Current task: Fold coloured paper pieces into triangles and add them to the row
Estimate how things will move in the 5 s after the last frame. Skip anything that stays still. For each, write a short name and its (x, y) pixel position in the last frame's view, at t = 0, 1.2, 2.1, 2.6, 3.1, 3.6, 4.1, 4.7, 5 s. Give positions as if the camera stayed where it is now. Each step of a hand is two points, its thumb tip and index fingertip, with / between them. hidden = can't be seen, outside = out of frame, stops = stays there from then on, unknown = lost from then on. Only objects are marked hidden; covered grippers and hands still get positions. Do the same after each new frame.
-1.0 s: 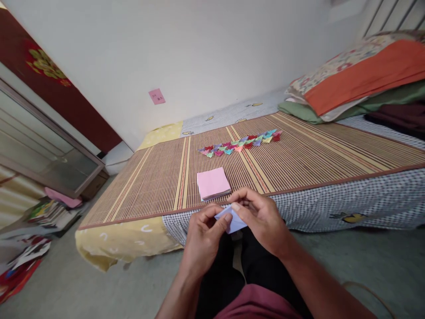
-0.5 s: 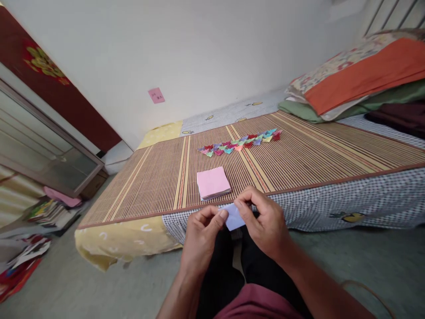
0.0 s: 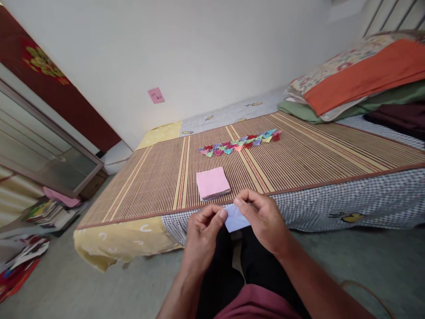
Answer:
light blue origami paper: (235, 217) (227, 228) (227, 199) (233, 207) (225, 212) (223, 207) (222, 210) (223, 209) (221, 212)
left hand: (228, 210)/(229, 222) (229, 213)/(225, 224) (227, 205)/(225, 213) (234, 208)/(237, 214) (225, 204)/(230, 208) (222, 203)/(224, 204) (222, 203)/(227, 206) (225, 208)/(232, 205) (226, 212)/(231, 205)
right hand: (236, 200)/(239, 212) (230, 220)/(245, 231) (231, 206)/(232, 208) (242, 204)/(233, 208) (236, 211)/(223, 208) (230, 211)/(221, 210) (230, 213)/(224, 216) (232, 209)/(231, 217) (230, 210)/(229, 218)

